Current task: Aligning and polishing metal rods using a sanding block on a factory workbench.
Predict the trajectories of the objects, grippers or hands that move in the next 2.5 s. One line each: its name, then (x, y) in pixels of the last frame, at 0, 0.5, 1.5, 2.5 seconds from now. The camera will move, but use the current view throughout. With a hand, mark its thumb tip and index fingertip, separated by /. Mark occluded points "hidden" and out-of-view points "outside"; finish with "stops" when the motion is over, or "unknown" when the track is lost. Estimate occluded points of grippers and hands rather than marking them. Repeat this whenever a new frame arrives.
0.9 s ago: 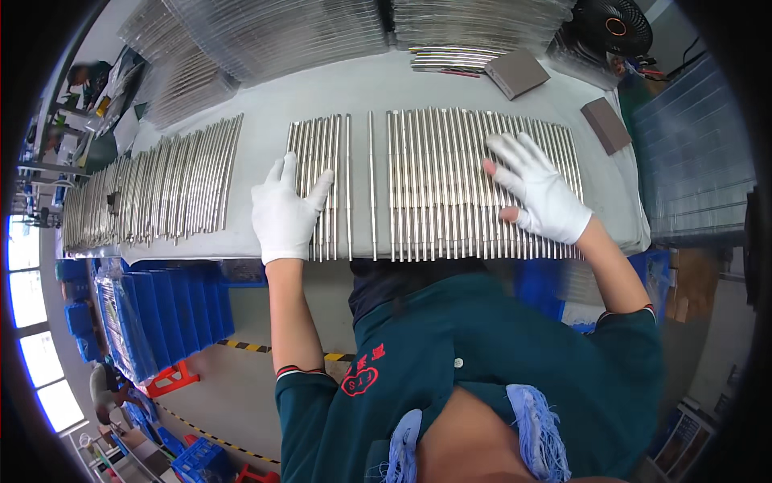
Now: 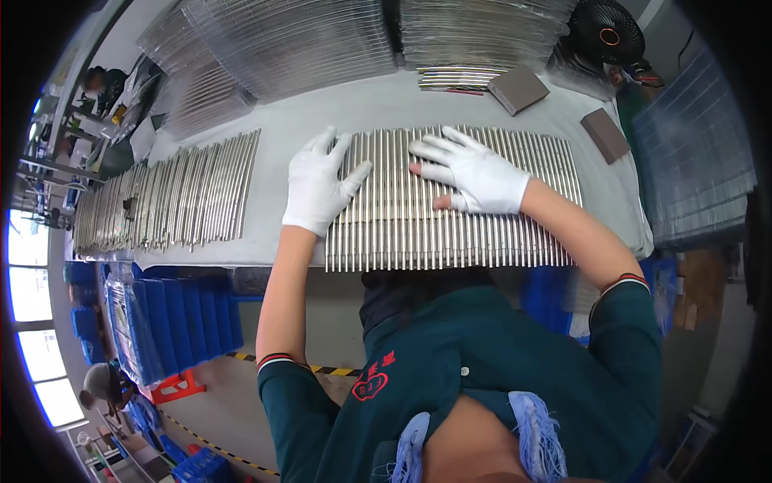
bunch of shiny metal rods: (392, 200) (391, 198) (398, 225) (402, 207)
left hand: (363, 164)/(338, 136) (381, 133)/(378, 122) (312, 230)/(317, 206) (428, 250)/(458, 238)
right hand: (432, 207)/(413, 161) (381, 138)/(392, 116) (479, 288)/(462, 207) (446, 246)/(424, 198)

